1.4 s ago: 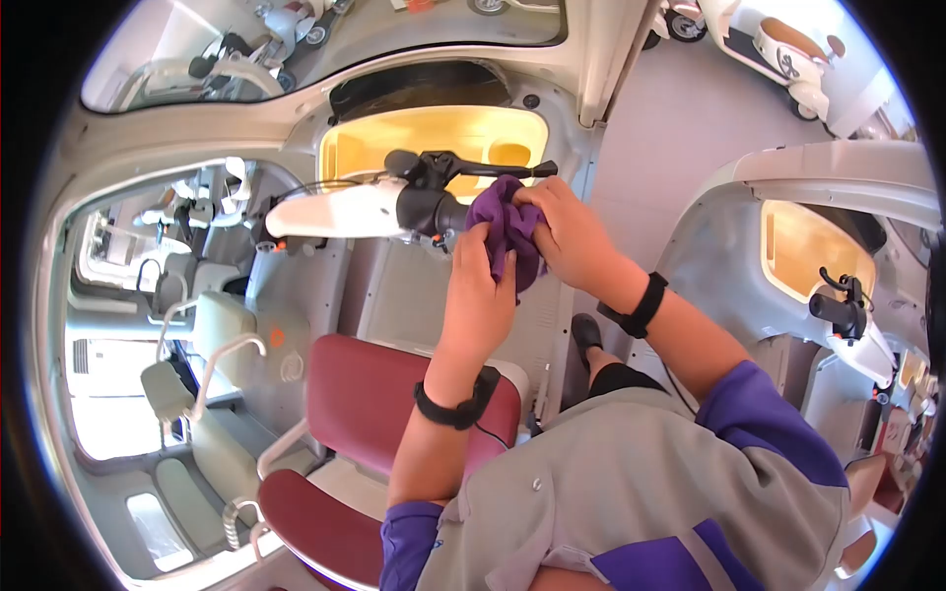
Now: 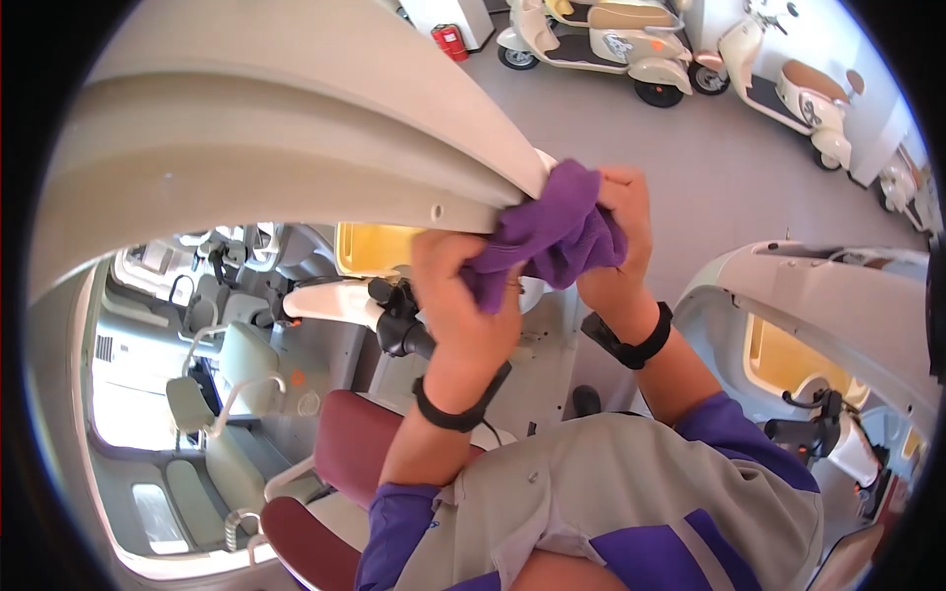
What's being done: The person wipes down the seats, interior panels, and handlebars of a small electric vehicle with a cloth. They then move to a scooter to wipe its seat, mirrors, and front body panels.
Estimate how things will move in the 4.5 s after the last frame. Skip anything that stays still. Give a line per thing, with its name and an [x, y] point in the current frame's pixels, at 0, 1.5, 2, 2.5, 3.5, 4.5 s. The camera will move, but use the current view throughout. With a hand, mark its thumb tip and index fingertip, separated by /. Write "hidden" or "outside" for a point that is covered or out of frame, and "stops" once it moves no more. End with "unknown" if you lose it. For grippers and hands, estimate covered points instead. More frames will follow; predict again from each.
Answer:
purple cleaning cloth: [553, 233] [539, 207] [432, 137] [391, 89] [591, 254] [882, 361]
left hand: [504, 249]/[478, 236] [501, 252]/[473, 183] [299, 284]/[292, 161] [156, 296]/[157, 183] [587, 280]/[565, 273] [911, 319]/[933, 274]
right hand: [560, 217]/[572, 182] [524, 196]/[517, 116] [407, 182]/outside [519, 79]/outside [590, 260]/[597, 233] [845, 399]/[865, 379]

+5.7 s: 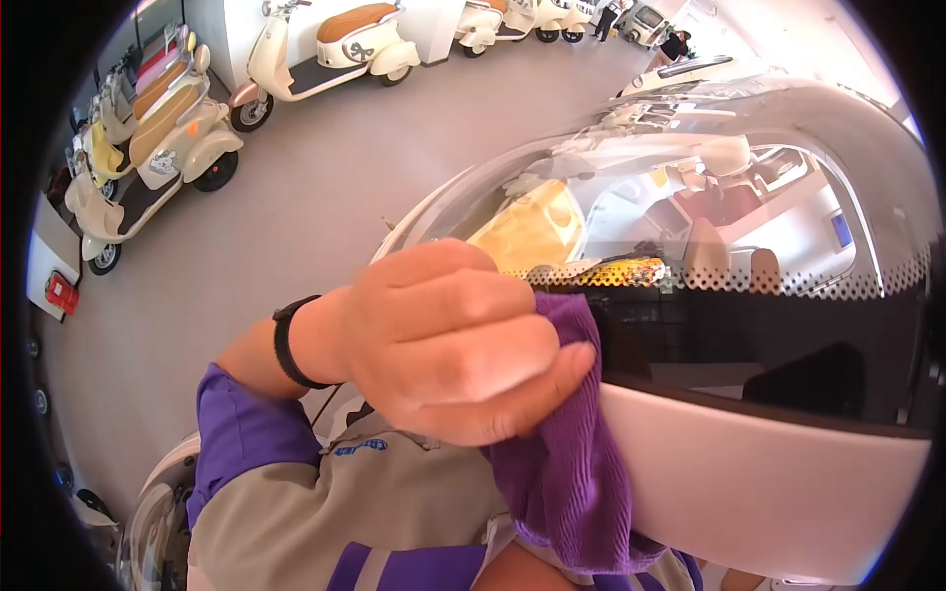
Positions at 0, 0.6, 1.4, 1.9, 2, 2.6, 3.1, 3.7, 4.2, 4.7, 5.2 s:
purple cleaning cloth: [569, 443] [550, 437] [766, 524] [840, 524] [868, 522] hidden [795, 535] [876, 500] [913, 424] [646, 382] [566, 401]
left hand: [554, 337]/[564, 353] [548, 403]/[574, 319] [750, 570]/[823, 570] unknown
right hand: [560, 410]/[572, 382] [553, 426]/[556, 394] [664, 526]/[736, 520] [792, 509]/[874, 445] [825, 505]/[903, 452] unknown

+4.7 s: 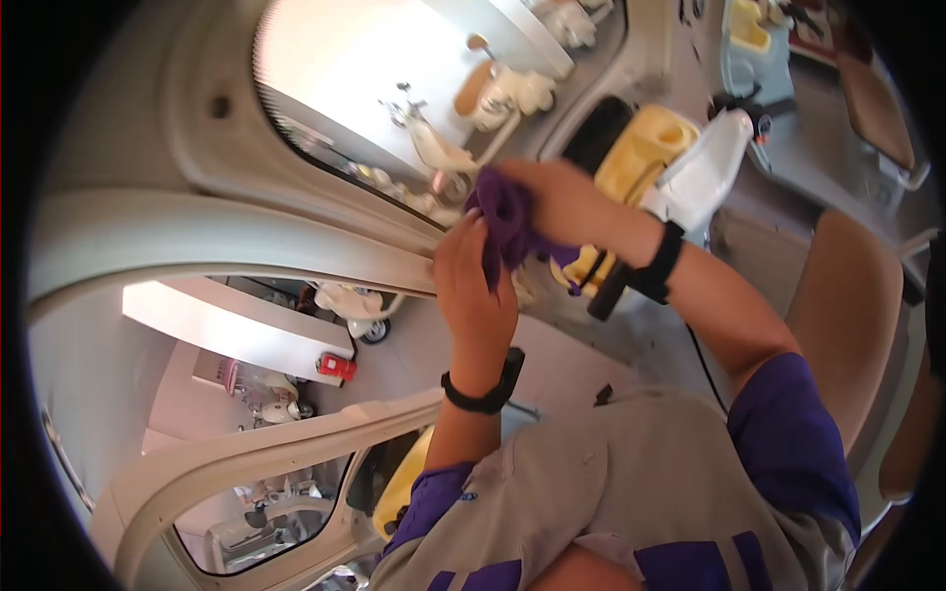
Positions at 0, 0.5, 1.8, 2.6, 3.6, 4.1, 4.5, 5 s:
purple cleaning cloth: [501, 217] [597, 282] [586, 263] [595, 236] [703, 246] [703, 212] [694, 254] [702, 236]
left hand: [489, 250]/[482, 218] [577, 300]/[582, 274] [576, 273]/[575, 248] [585, 236]/[588, 215] [701, 260]/[695, 258] [711, 225]/[709, 221] [701, 259]/[697, 253] [698, 252]/[695, 247]
right hand: [521, 203]/[496, 177] [614, 295]/[601, 267] [608, 283]/[600, 253] [614, 256]/[610, 233] [715, 223]/[704, 206] [714, 204]/[701, 188] [706, 263]/[699, 242] [706, 244]/[712, 233]

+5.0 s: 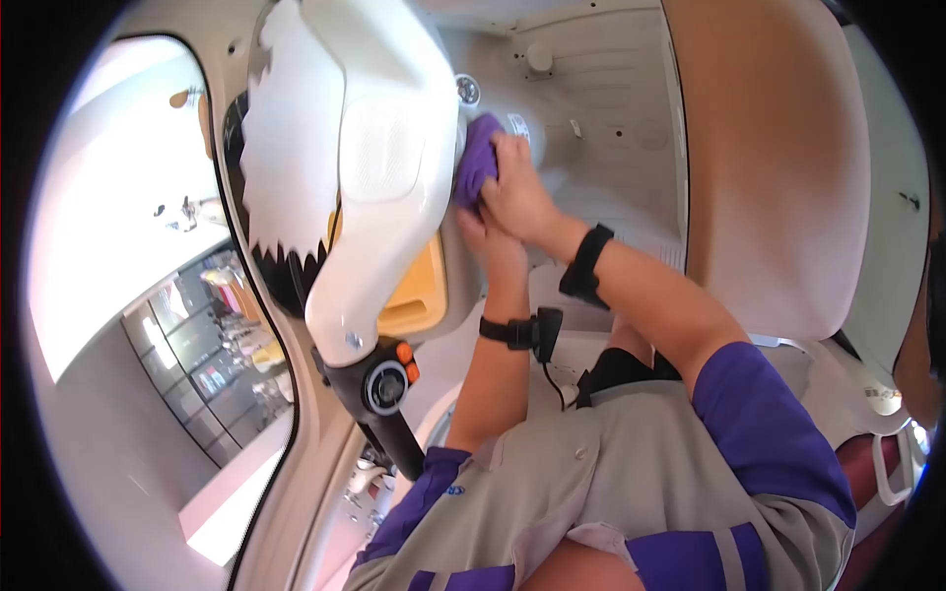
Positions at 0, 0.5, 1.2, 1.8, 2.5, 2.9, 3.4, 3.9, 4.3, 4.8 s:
purple cleaning cloth: [477, 160] [486, 138] [516, 250] [526, 178] [468, 90] [508, 90] [473, 29] [433, 117] [362, 35] [345, 17]
left hand: [488, 190]/[482, 176] [496, 173]/[496, 156] [513, 267]/[516, 261] [528, 190]/[529, 192] [520, 114]/[527, 107] [551, 141]/[550, 137] [552, 115]/[537, 89] [523, 177]/[514, 153] [462, 107]/[474, 95] [466, 88]/[456, 101]
right hand: [491, 173]/[489, 142] [495, 156]/[497, 131] [520, 246]/[515, 221] [539, 181]/[532, 152] [501, 103]/[474, 80] [524, 96]/[509, 62] [505, 62]/outside [470, 119]/[405, 68] [393, 66]/[330, 24] [385, 4]/outside

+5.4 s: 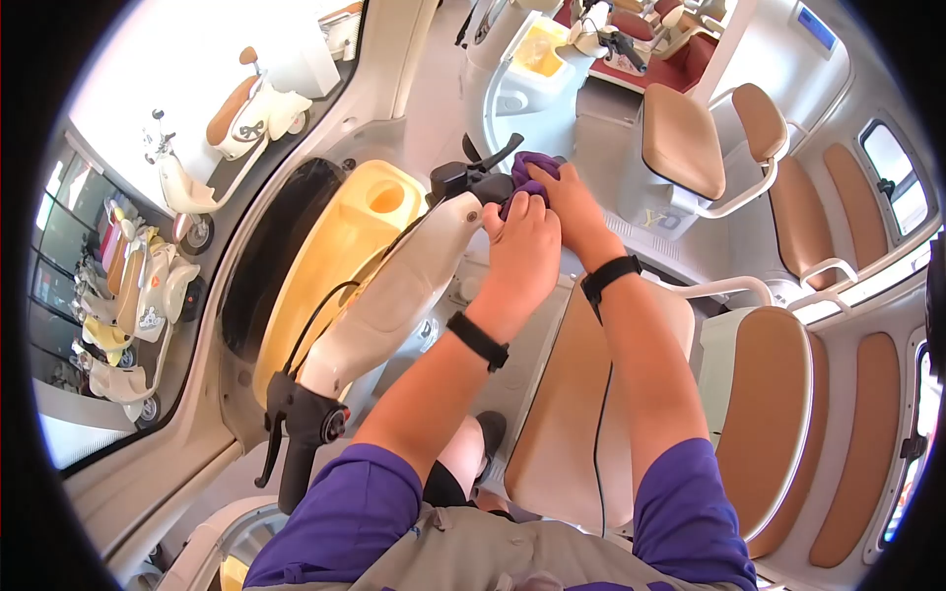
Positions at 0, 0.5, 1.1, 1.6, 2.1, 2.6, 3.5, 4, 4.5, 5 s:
purple cleaning cloth: [532, 177] [529, 168] [569, 154] [489, 142] [514, 150] [504, 135] outside outside [635, 32] [627, 52]
left hand: [540, 235]/[545, 232] [576, 209]/[576, 206] [571, 197]/[573, 188] [506, 164]/[504, 157] [527, 183]/[527, 174] [510, 131]/[509, 123] outside outside [619, 37]/[612, 27] [628, 54]/[626, 58]
right hand: [538, 202]/[528, 168] [550, 178]/[533, 159] [585, 161]/[580, 137] [499, 161]/[500, 149] [522, 159]/[533, 154] [510, 148]/[500, 139] outside outside [642, 37]/[651, 27] [627, 55]/[638, 47]

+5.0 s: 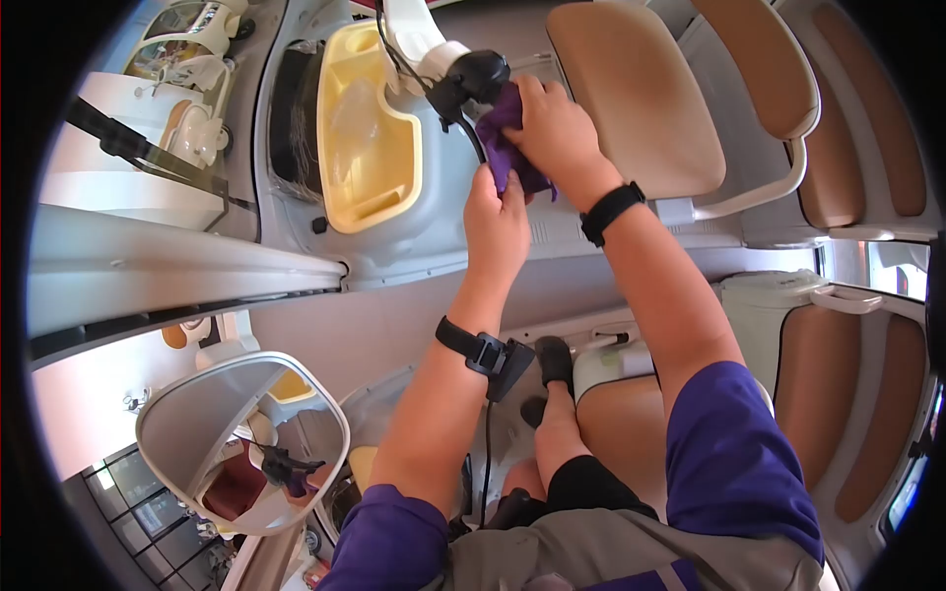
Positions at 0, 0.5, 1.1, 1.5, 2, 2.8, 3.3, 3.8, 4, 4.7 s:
purple cleaning cloth: [507, 140] [466, 144] [496, 131] [472, 108] [486, 101] [447, 117] [455, 109] [439, 99] [436, 97] [454, 106]
left hand: [514, 171]/[514, 172] [476, 192]/[477, 186] [488, 163]/[475, 142] [471, 142]/[462, 129] [485, 153]/[478, 145] [479, 141]/[470, 122] [481, 141]/[456, 121] [492, 147]/[455, 128] [492, 145]/[455, 124] [485, 150]/[455, 133]
right hand: [508, 132]/[520, 88] [471, 135]/[492, 103] [504, 131]/[516, 107] [490, 82]/[481, 53] [509, 83]/[476, 58] [491, 103]/[465, 85] [486, 101]/[461, 79] [452, 78]/[421, 61] [455, 80]/[422, 62] [478, 86]/[441, 64]

